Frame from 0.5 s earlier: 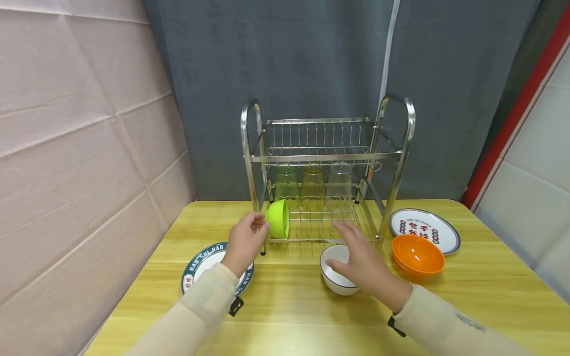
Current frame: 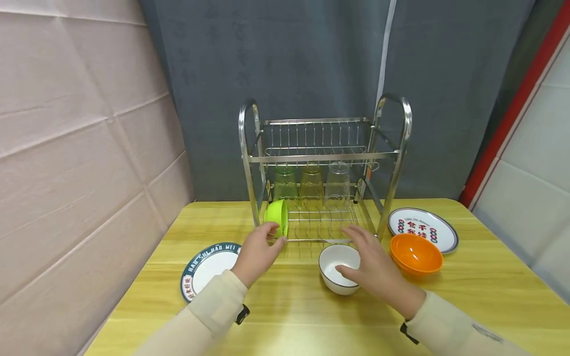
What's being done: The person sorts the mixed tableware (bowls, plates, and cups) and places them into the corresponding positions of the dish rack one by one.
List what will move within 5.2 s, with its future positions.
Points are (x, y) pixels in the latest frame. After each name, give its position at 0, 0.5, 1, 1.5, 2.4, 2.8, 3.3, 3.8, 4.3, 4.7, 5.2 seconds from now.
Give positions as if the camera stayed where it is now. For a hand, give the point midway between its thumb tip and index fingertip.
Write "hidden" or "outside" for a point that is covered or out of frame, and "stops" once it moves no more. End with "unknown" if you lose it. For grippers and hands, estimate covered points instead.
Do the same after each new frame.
white ribbed bowl: (341, 269) (341, 269) (341, 269) (341, 269) (347, 268) (347, 268) (345, 269) (340, 272) (335, 273) (332, 275) (327, 277)
left hand: (283, 233) (299, 245) (311, 255) (318, 262) (325, 270) (323, 273) (319, 275) (313, 275) (309, 276) (304, 278) (299, 276)
right hand: (340, 250) (354, 255) (358, 260) (360, 264) (366, 268) (366, 270) (362, 272) (360, 274) (356, 276) (348, 277) (338, 287)

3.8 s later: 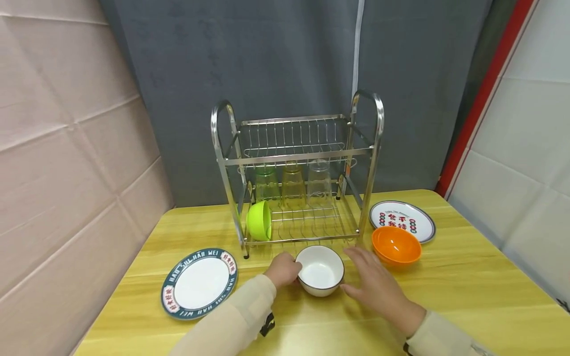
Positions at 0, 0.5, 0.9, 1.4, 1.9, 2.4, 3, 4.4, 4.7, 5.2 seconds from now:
white ribbed bowl: (320, 271) (315, 272) (312, 274) (307, 277) (305, 276) (303, 274) (300, 270) (296, 256) (296, 252) (300, 242)
left hand: (298, 275) (293, 276) (289, 278) (283, 277) (284, 276) (283, 273) (279, 271) (275, 251) (275, 243) (262, 229)
right hand: (343, 270) (339, 272) (331, 275) (322, 285) (315, 300) (313, 298) (312, 298) (309, 284) (309, 279) (312, 266)

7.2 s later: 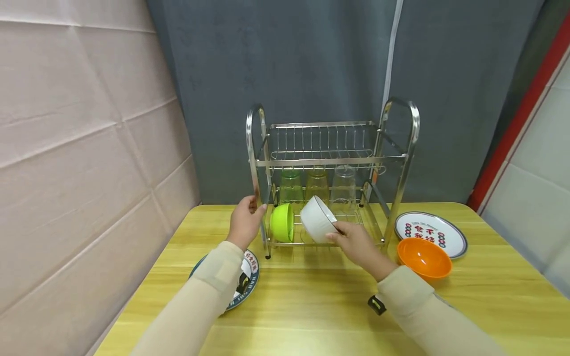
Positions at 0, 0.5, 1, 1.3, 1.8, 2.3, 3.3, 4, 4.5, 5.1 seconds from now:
white ribbed bowl: (318, 220) (308, 215) (305, 214) (305, 215) (303, 219) (302, 221) stops
right hand: (327, 234) (313, 226) (308, 222) (306, 223) (305, 222) (304, 223) (303, 228) (308, 228) stops

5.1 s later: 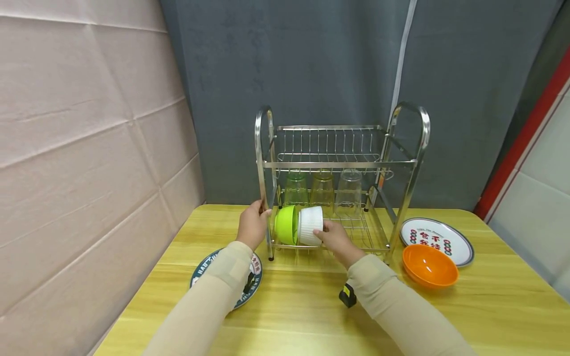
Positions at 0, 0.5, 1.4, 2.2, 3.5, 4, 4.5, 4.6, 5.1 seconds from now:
left hand: (268, 208) (266, 206) (263, 225) (281, 238) (312, 253) (331, 259) (341, 264) (342, 264) (347, 268)
right hand: (315, 230) (314, 230) (316, 230) (324, 227) (348, 249) (359, 256) (374, 261) (376, 262) (393, 265)

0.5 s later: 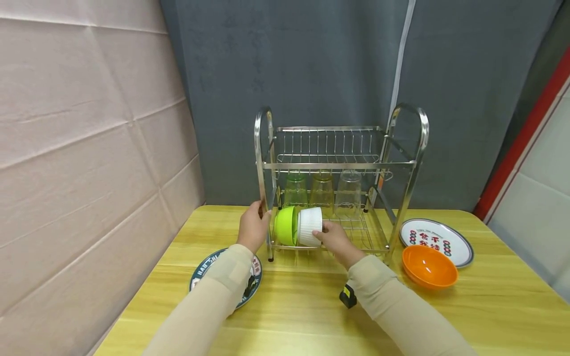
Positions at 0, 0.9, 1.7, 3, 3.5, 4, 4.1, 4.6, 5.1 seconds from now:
left hand: (266, 207) (262, 226) (280, 239) (312, 254) (331, 260) (341, 264) (342, 265) (347, 268) (348, 271)
right hand: (314, 231) (316, 230) (324, 228) (347, 249) (358, 257) (373, 262) (376, 263) (393, 266) (406, 269)

